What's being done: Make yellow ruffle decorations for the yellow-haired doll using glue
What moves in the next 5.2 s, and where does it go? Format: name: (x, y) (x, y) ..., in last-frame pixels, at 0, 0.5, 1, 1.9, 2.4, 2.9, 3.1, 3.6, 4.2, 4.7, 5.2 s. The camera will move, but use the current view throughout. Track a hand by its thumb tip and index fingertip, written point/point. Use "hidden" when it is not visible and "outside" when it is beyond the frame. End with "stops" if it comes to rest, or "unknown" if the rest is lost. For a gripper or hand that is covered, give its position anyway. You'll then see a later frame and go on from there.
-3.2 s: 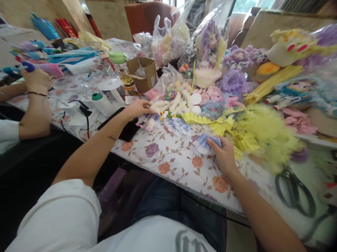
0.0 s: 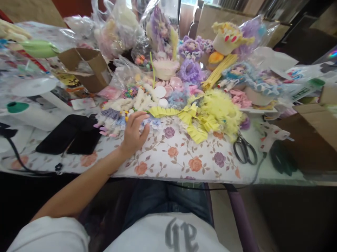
blue ruffle piece with white lace: (155, 124) (153, 125) (159, 125) (170, 125) (171, 129) (179, 140) (178, 140) (171, 126) (167, 136) (167, 135) (169, 135)
blue ruffle piece with white lace: (139, 123) (139, 123) (139, 123) (139, 123) (139, 123) (139, 123) (139, 123) (145, 124) (151, 125) (163, 133) (165, 132)
left hand: (147, 125)/(149, 117) (148, 124)/(150, 118) (154, 124)/(157, 123) (163, 119)/(164, 113) (172, 131)/(169, 129) (175, 138)/(176, 126) (176, 140)/(177, 126) (159, 119)/(156, 114) (154, 124)/(151, 123) (168, 126)/(168, 128) (171, 136)/(168, 124)

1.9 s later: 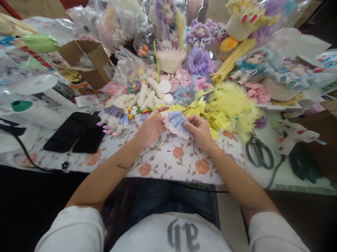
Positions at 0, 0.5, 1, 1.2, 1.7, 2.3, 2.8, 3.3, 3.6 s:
blue ruffle piece with white lace: (175, 123) (177, 128) (185, 140) (184, 140) (176, 125) (171, 137) stops
blue ruffle piece with white lace: (141, 119) (141, 119) (141, 119) (141, 119) (148, 121) (155, 124) (168, 133) (170, 131) (167, 133)
left hand: (167, 117)/(169, 110) (178, 130)/(174, 128) (180, 139)/(182, 124) (182, 141)/(182, 125) (163, 117)/(160, 111) (158, 122)/(155, 121) (173, 125)/(173, 126) (176, 136)/(173, 123) (174, 135)/(175, 123)
right hand: (182, 123)/(185, 123) (179, 127)/(180, 125) (180, 132)/(180, 131) (176, 132)/(179, 122) (179, 125)/(181, 126) (178, 136)/(179, 134) (177, 131)/(180, 132) (176, 133)/(181, 132) (176, 129)/(177, 123)

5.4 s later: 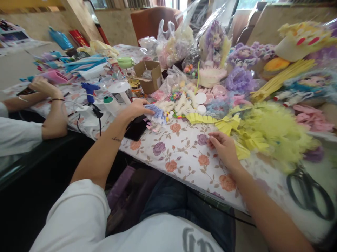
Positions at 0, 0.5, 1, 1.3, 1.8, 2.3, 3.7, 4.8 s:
blue ruffle piece with white lace: (154, 112) (136, 97) (138, 110) stops
blue ruffle piece with white lace: (153, 111) (135, 96) (137, 109) stops
long yellow ruffle strip with white lace: (226, 124) (226, 124) (226, 124) (226, 124) (231, 122) (224, 121) (210, 129) (260, 140)
left hand: (155, 114)/(151, 110) (136, 97)/(131, 90) (135, 106)/(130, 101) (164, 102)/(163, 103) (204, 115)/(205, 117) (200, 119)/(195, 121) (168, 102)/(169, 116) (220, 136)/(224, 130)
right hand: (210, 136)/(208, 135) (209, 137)/(207, 136) (210, 137)/(207, 136) (225, 132)/(222, 130) (215, 137)/(214, 137) (241, 129)/(239, 133) (236, 133)/(236, 126) (316, 130)/(297, 137)

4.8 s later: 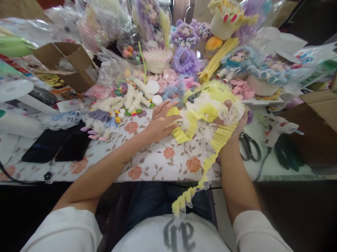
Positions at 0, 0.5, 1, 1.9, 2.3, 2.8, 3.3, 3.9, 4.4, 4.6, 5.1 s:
long yellow ruffle strip with white lace: (211, 119) (215, 121) (212, 118) (201, 135) (192, 143) (193, 137) (196, 136) (194, 155) (187, 140) (185, 136) (185, 145)
left hand: (178, 125)/(181, 117) (167, 131)/(163, 132) (163, 138)/(158, 139) (180, 151)/(176, 149) (174, 133)/(170, 135) (167, 131)/(162, 129) (163, 124)/(159, 127) (170, 129)/(166, 129) (160, 120)/(156, 114) (163, 121)/(159, 117) (167, 126)/(166, 120)
right hand: (243, 100)/(234, 110) (241, 102)/(233, 105) (245, 102)/(234, 104) (220, 100)/(213, 110) (192, 114)/(190, 114) (185, 127)/(188, 129) (192, 114)/(193, 122) (170, 129)/(172, 130) unknown

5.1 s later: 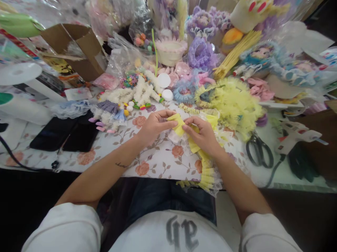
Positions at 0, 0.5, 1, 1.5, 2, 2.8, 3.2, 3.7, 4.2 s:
left hand: (180, 124)/(178, 117) (180, 125)/(175, 129) (180, 127)/(175, 130) (182, 128)/(173, 132) (180, 126)/(173, 129) (181, 128)/(176, 129) (181, 128)/(176, 130) (178, 124)/(174, 116) (179, 125)/(175, 123)

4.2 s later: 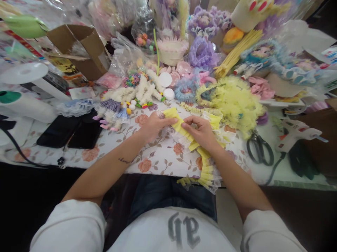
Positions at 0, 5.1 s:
long yellow ruffle strip with white lace: (194, 144) (189, 133)
white hot glue gun: (298, 132) (209, 124)
left hand: (181, 122)/(176, 121) (171, 111)/(167, 109)
right hand: (182, 123)/(183, 126) (200, 131)/(194, 132)

